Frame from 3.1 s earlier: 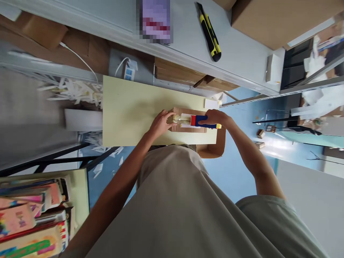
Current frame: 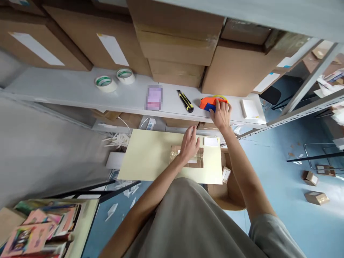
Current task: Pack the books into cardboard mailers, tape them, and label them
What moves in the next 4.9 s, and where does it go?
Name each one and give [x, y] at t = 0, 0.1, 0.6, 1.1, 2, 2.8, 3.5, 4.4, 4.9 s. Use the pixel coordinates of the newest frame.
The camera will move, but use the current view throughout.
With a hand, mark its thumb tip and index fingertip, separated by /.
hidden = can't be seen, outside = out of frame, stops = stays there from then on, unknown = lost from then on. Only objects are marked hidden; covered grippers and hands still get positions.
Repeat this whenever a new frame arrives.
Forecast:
small brown cardboard mailer: [188, 157] [188, 157] [188, 155] [186, 152] [182, 148] stops
white adhesive label: [211, 142] [211, 142] [211, 142] [211, 142] [211, 142] [211, 142] [211, 140] [210, 137] [202, 137]
left hand: [198, 137]/[196, 125] [184, 143]/[180, 134] [180, 154]/[175, 157] [171, 152]/[171, 152] [202, 149]/[203, 145] [204, 147]/[204, 142] [205, 141]/[204, 142] [205, 136]/[204, 136] [199, 132]/[197, 134]
right hand: [213, 110]/[218, 102] [215, 119]/[220, 109] [198, 156]/[202, 158] [201, 153]/[201, 157] [213, 153]/[212, 153] [217, 145]/[216, 145] [217, 143]/[216, 146] [208, 140]/[205, 142] [204, 136]/[204, 141]

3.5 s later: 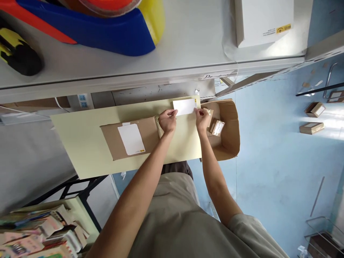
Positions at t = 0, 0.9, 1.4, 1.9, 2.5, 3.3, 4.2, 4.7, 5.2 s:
white adhesive label: [184, 107] [176, 108] [165, 108] [159, 109] [138, 158] [63, 211] outside outside outside
left hand: [175, 109]/[175, 110] [169, 104]/[168, 105] [156, 100]/[156, 103] [152, 101]/[155, 105] [137, 177]/[138, 163] [83, 221]/[93, 211] outside [9, 178]/[15, 180] unknown
right hand: [196, 107]/[195, 111] [172, 115]/[172, 115] [174, 100]/[174, 111] [175, 100]/[174, 111] [152, 147]/[155, 150] [75, 209]/[107, 195] outside outside outside/[18, 218]

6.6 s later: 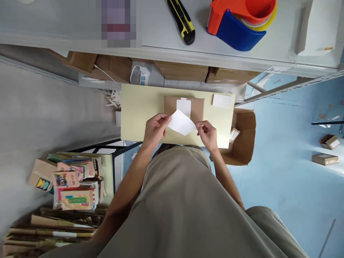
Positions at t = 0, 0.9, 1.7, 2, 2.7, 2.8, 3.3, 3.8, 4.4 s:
white adhesive label: [182, 123] [180, 116] [184, 112] [184, 112] [184, 112] [185, 112] [184, 111] [185, 111] [186, 114]
left hand: [173, 117]/[170, 120] [175, 105]/[174, 106] [185, 101]/[183, 101] [184, 101]/[184, 101] [184, 101]/[184, 101] [183, 100]/[184, 100] [184, 100]/[184, 101] [184, 100]/[184, 101] [179, 104]/[183, 98]
right hand: [197, 123]/[195, 127] [187, 125]/[188, 129] [190, 120]/[190, 123] [190, 121]/[189, 124] [190, 114]/[190, 116] [188, 118]/[188, 120] [181, 117]/[182, 117] [180, 118]/[180, 119] [188, 99]/[187, 101]

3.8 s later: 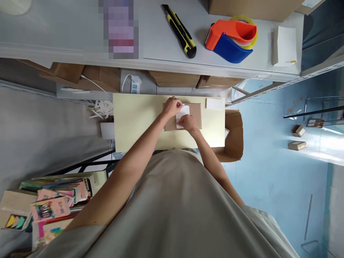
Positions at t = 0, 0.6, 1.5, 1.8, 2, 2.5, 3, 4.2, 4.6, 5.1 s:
small brown cardboard mailer: [182, 116] [182, 116] [182, 116] [191, 132] [223, 149] [260, 136] [257, 128] hidden hidden hidden
white adhesive label: [183, 115] [184, 118] [183, 117] [192, 124] hidden hidden hidden hidden hidden hidden
left hand: [181, 106]/[182, 106] [178, 110]/[180, 104] [171, 132]/[167, 123] [176, 139]/[171, 134] [211, 149]/[204, 142] [260, 128]/[260, 120] [232, 149]/[227, 147] outside/[82, 238] [33, 252]/[40, 242] [17, 232]/[4, 237]
right hand: [179, 123]/[179, 123] [185, 105]/[185, 106] [193, 132]/[198, 125] [208, 144]/[207, 134] [238, 153]/[235, 145] [262, 151]/[257, 147] [249, 146]/[242, 149] [64, 242]/[84, 226] outside/[16, 239] [10, 220]/[21, 211]

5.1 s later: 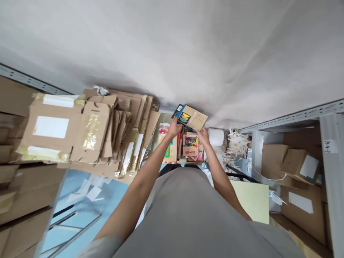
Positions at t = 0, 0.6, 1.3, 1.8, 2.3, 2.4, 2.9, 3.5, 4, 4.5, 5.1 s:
tan book with colorful semicircles: [192, 118] [194, 117] [214, 174] [226, 252] outside outside outside outside outside outside outside
left hand: [183, 125]/[181, 116] [183, 120]/[181, 116] [204, 177]/[205, 168] [208, 253]/[216, 257] outside outside outside outside outside outside outside
right hand: [195, 128]/[197, 129] [205, 123]/[206, 122] [236, 191]/[237, 181] outside/[223, 250] outside outside outside outside outside outside outside

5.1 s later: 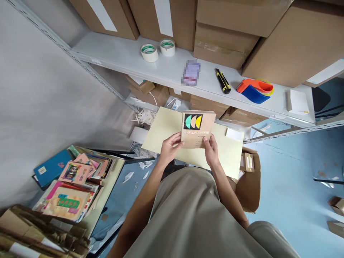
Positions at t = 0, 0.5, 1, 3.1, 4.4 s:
tan book with colorful semicircles: [197, 129] [189, 147] [185, 141] [162, 135] hidden
left hand: [187, 142]/[184, 134] [173, 137]/[170, 141] [169, 142]/[172, 133] [159, 133]/[161, 133] [155, 144]/[155, 143]
right hand: [206, 136]/[203, 133] [199, 146]/[196, 136] [202, 140]/[196, 134] [162, 134]/[165, 135] [161, 136]/[163, 134]

